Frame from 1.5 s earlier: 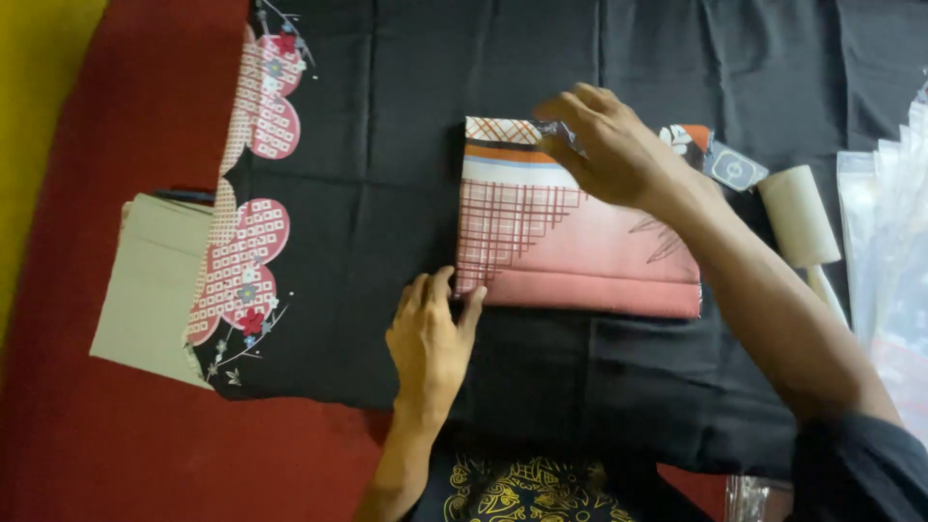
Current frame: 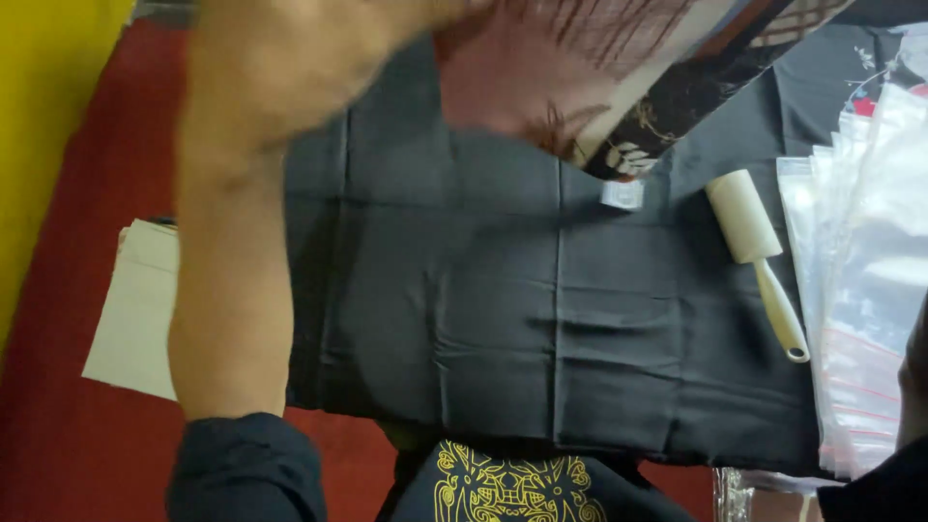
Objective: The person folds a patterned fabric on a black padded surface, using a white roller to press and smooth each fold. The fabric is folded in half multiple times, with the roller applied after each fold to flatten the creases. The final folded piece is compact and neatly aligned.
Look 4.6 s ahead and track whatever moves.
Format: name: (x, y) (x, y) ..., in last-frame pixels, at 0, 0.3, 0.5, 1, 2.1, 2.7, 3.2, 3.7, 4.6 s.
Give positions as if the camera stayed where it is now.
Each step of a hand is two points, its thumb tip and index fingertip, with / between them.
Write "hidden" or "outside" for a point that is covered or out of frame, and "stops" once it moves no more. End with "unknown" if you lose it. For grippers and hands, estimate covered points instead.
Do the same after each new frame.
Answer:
folded pink patterned fabric: (616, 65) (615, 67) (615, 67) (614, 69) (558, 230) stops
white lint roller: (755, 249) (755, 249) (755, 249) (755, 249) (766, 254) (643, 286) (691, 131) (627, 239) (583, 242)

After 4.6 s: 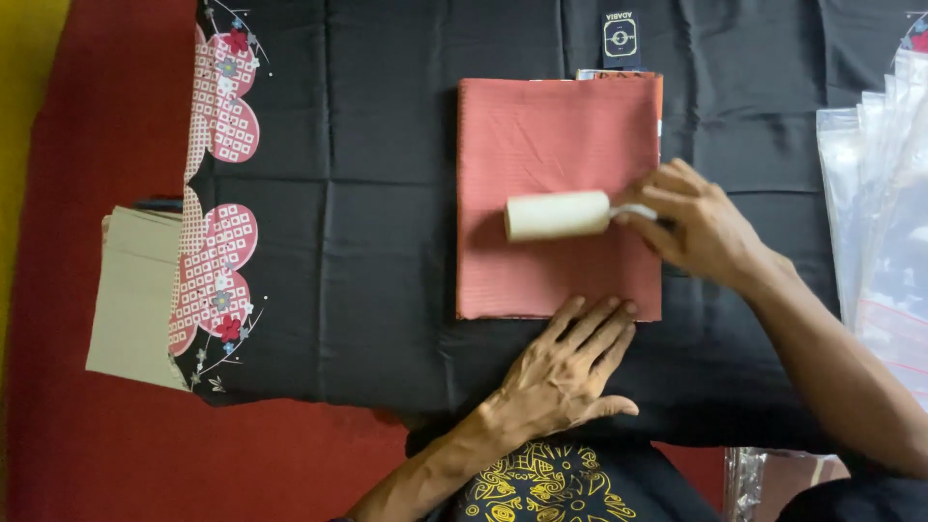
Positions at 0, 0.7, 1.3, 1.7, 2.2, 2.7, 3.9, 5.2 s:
white lint roller: (587, 213) (530, 248) (514, 68) (534, 270) (530, 97) (535, 312) (779, 193) (777, 208)
left hand: (642, 411)/(633, 321) (548, 371)/(517, 314) (544, 370)/(515, 319) (507, 352)/(484, 318) (388, 230)/(406, 217) (468, 138)/(479, 131) (475, 133)/(456, 120) (475, 252)/(462, 260)
right hand: (622, 220)/(614, 207) (575, 244)/(556, 242) (548, 77)/(543, 67) (575, 271)/(563, 264) (562, 105)/(563, 89) (586, 305)/(562, 312) (770, 203)/(819, 181) (592, 62)/(583, 69)

